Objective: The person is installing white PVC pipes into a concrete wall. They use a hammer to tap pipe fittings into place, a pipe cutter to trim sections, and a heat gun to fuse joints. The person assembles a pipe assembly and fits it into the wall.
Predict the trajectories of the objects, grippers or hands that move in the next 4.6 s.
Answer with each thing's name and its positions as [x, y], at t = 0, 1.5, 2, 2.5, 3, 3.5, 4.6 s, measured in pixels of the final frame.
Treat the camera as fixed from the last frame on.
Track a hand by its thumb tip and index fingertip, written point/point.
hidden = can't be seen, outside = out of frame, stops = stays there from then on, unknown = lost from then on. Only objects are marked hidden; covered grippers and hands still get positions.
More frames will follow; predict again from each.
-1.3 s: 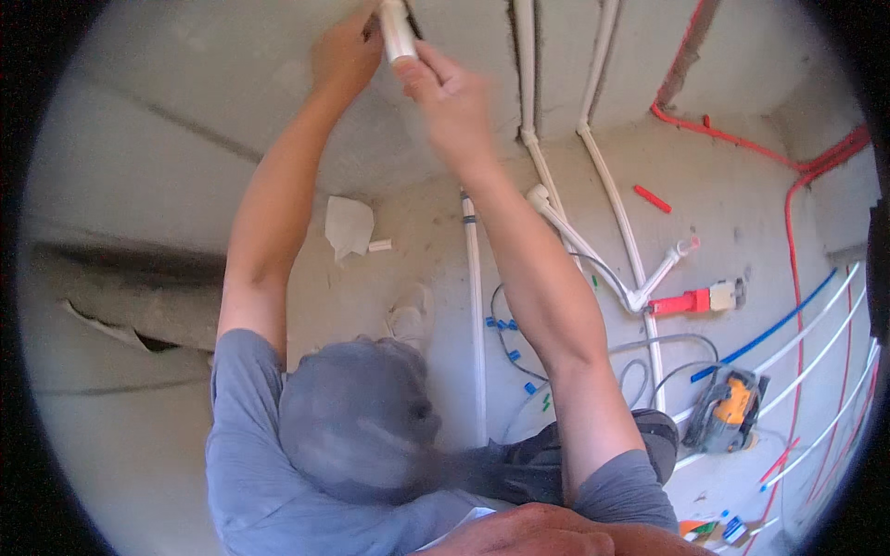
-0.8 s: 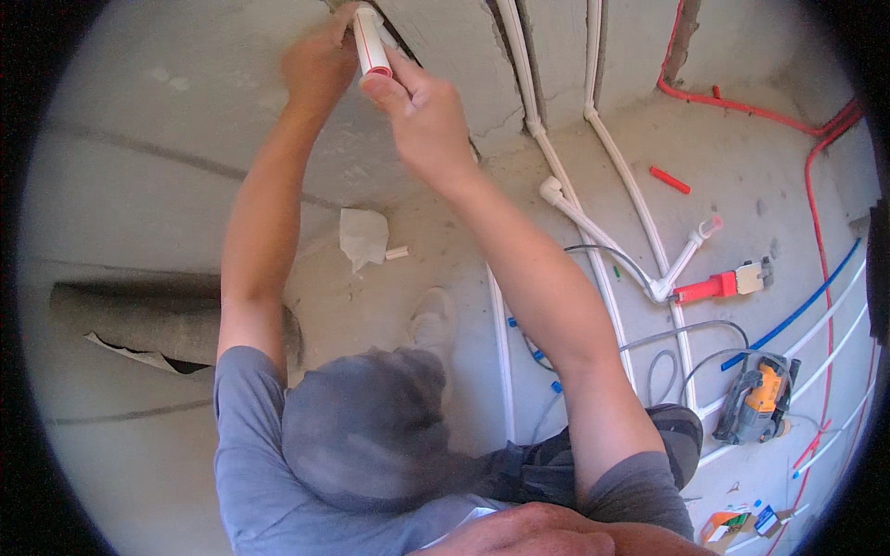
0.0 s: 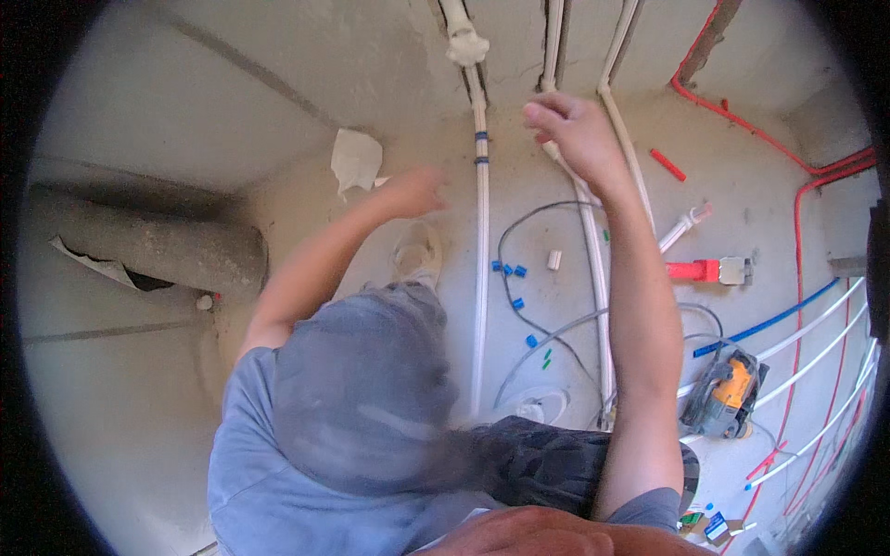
white pipe assembly with elbows and tee: [670, 236] [609, 209] [606, 203] [636, 131] outside outside outside
left hand: [446, 205]/[442, 184] [505, 224]/[502, 217] [561, 143]/[540, 128] [540, 85]/[550, 82] outside outside outside
right hand: [529, 108]/[529, 109] [667, 230]/[670, 232] [662, 239]/[679, 236] [730, 156]/[743, 140] [716, 15]/[717, 14] [717, 4]/[716, 4] outside

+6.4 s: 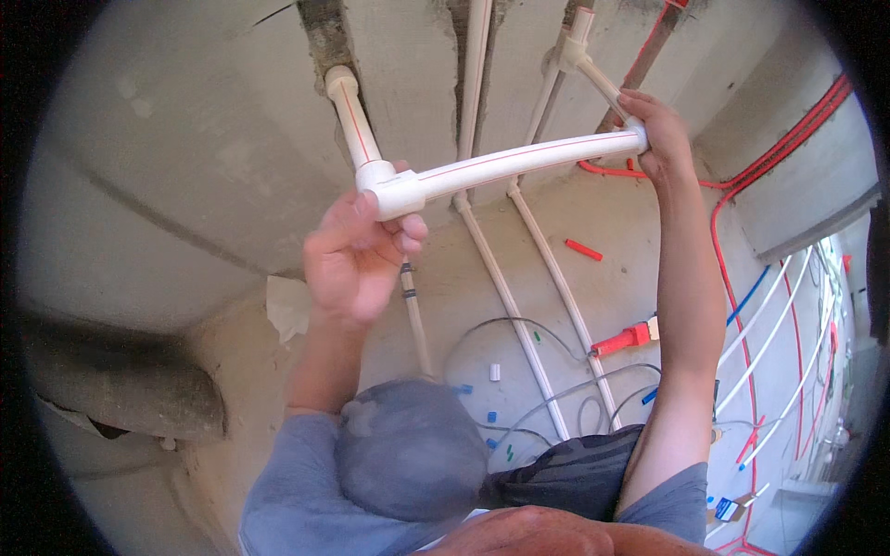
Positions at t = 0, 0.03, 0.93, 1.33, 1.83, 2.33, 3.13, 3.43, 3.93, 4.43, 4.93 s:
white pipe assembly with elbows and tee: [523, 158] [523, 158] [532, 161] [530, 159] [531, 165] [527, 163] [515, 158] [516, 145] [497, 133] [469, 128] [406, 109]
left hand: [363, 191]/[400, 167] [358, 186]/[399, 166] [378, 192]/[413, 171] [353, 171]/[408, 161] [361, 178]/[411, 169] [355, 181]/[406, 166] [359, 177]/[401, 160] [355, 132]/[384, 156] [349, 133]/[365, 155] [334, 135]/[347, 157] [305, 131]/[325, 135]
right hand: [623, 94]/[618, 91] [622, 94]/[617, 91] [634, 102]/[629, 99] [627, 98]/[621, 94] [628, 97]/[624, 93] [626, 96]/[621, 93] [623, 95]/[614, 93] [615, 89]/[606, 96] [603, 80]/[586, 76] [612, 127]/[596, 133] [653, 167]/[644, 171]

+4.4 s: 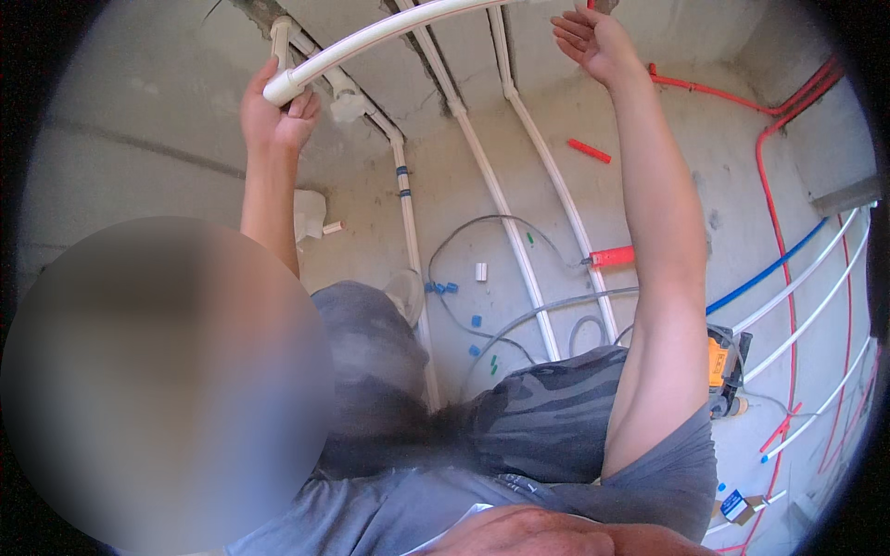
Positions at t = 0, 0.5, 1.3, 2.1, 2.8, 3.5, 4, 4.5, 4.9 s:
white pipe assembly with elbows and tee: [389, 26] [347, 28] [410, 7] outside [391, 27] [611, 16] [638, 39] [662, 62] [679, 80]
red pipe fusion heat tool: [616, 256] [616, 256] [651, 249] [689, 212] [718, 179] [695, 192] stops
left hand: [272, 61]/[284, 73] [264, 65]/[282, 64] [286, 53]/[299, 66] [262, 87]/[292, 72] [301, 82]/[328, 75] outside unknown
right hand: [579, 6]/[565, 15] [637, 43]/[627, 48] [617, 245]/[615, 248] unknown

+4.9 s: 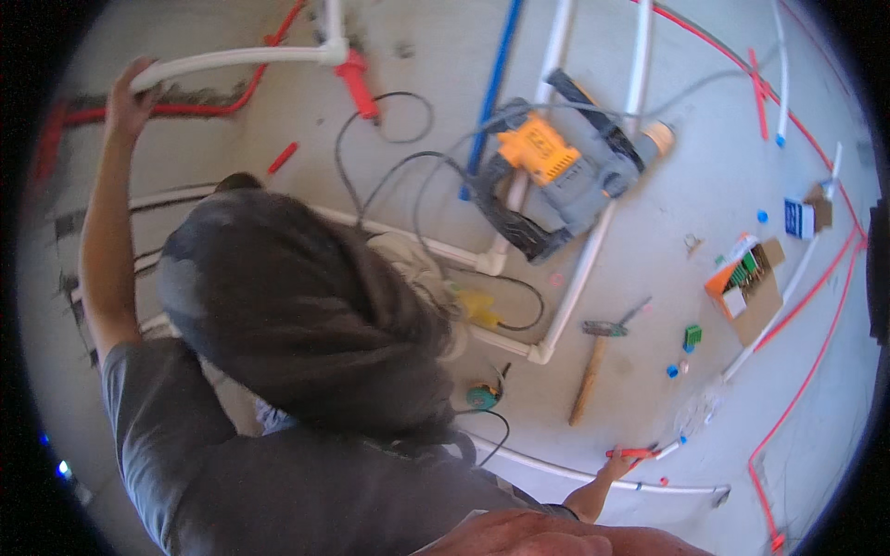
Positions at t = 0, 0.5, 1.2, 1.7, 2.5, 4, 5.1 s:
white pipe assembly with elbows and tee: [234, 57] [172, 173] [133, 305] [136, 296] [136, 294] [129, 295] [130, 287]
red pipe cutter: [633, 453] [760, 346] [291, 89] [270, 116] stops
left hand: [135, 63]/[145, 54] [111, 212]/[118, 205] [127, 382]/[131, 375] [146, 383]/[148, 373] [139, 380]/[143, 364] [143, 380]/[141, 366] [132, 364]/[140, 363]
right hand: [617, 442]/[632, 442] [727, 336]/[734, 331] [309, 76]/[303, 66] [100, 221]/[113, 217] [103, 210]/[113, 207] [99, 209]/[109, 199] [98, 212]/[110, 209]

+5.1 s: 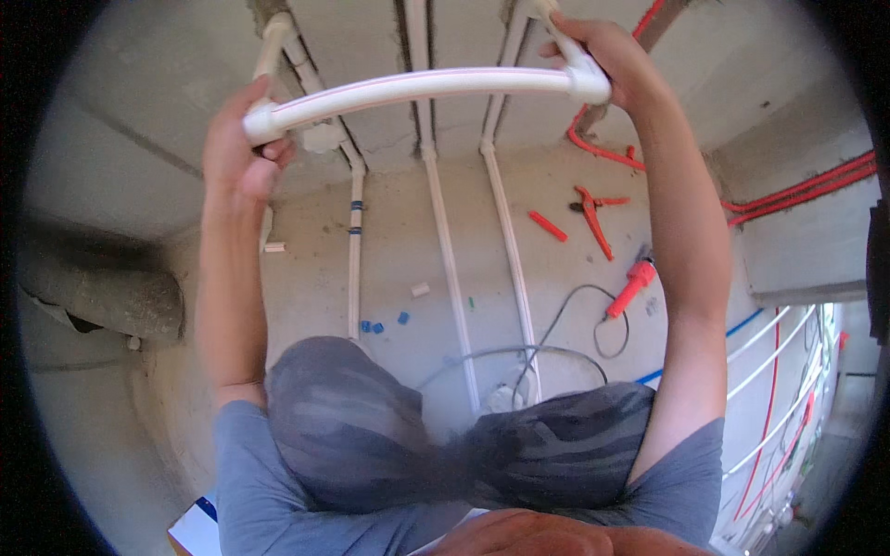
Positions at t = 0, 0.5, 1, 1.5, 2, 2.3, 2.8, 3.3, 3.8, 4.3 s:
white pipe assembly with elbows and tee: [434, 81] [531, 66] [421, 64] [424, 64] [426, 64] [419, 68] [429, 67] [417, 77] [407, 77] [408, 75]
left hand: [260, 77]/[269, 98] [249, 75]/[252, 94] [261, 72]/[255, 98] [261, 71]/[255, 97] [258, 68]/[252, 93] [255, 74]/[247, 99] [257, 69]/[252, 98] [251, 74]/[249, 97] [246, 76]/[244, 100] [244, 76]/[242, 101]
right hand: [553, 19]/[546, 38] [565, 6]/[547, 16] [552, 9]/[536, 18] [552, 8]/[534, 15] [578, 19]/[544, 12] [563, 18]/[538, 25] [572, 20]/[544, 21] [563, 26]/[540, 30] [544, 37]/[538, 21] [522, 32]/[524, 5]

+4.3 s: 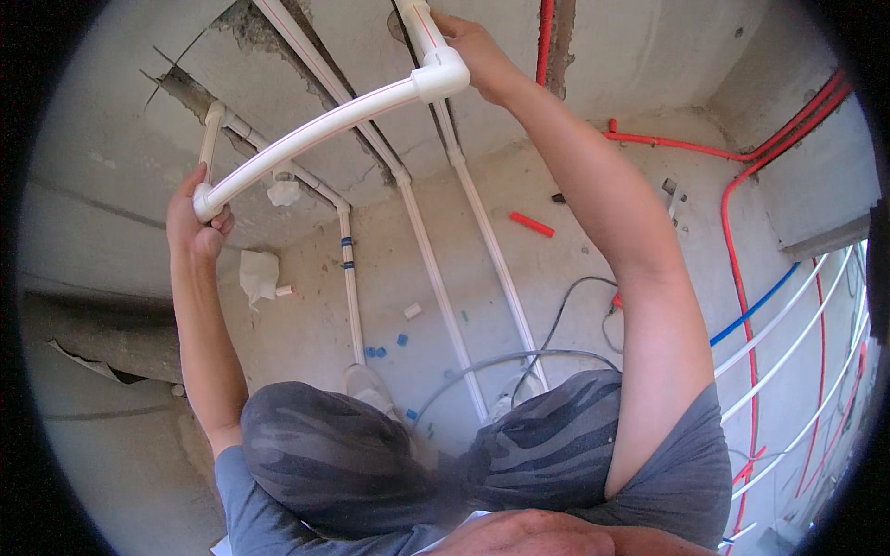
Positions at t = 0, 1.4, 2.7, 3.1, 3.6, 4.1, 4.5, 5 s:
white pipe assembly with elbows and tee: [327, 124] [337, 124] [419, 72] [326, 112] [403, 76] [388, 78] [458, 57] [331, 107]
left hand: [201, 164]/[204, 184] [203, 163]/[207, 185] [201, 158]/[209, 173] [203, 158]/[208, 181] [187, 176]/[207, 177] [205, 160]/[216, 167] stops
right hand: [421, 44]/[419, 17] [481, 227]/[495, 226] outside/[432, 12] [432, 5]/[414, 15] [436, 2]/[424, 12] outside/[446, 5] outside/[429, 6] [456, 1]/[444, 15]

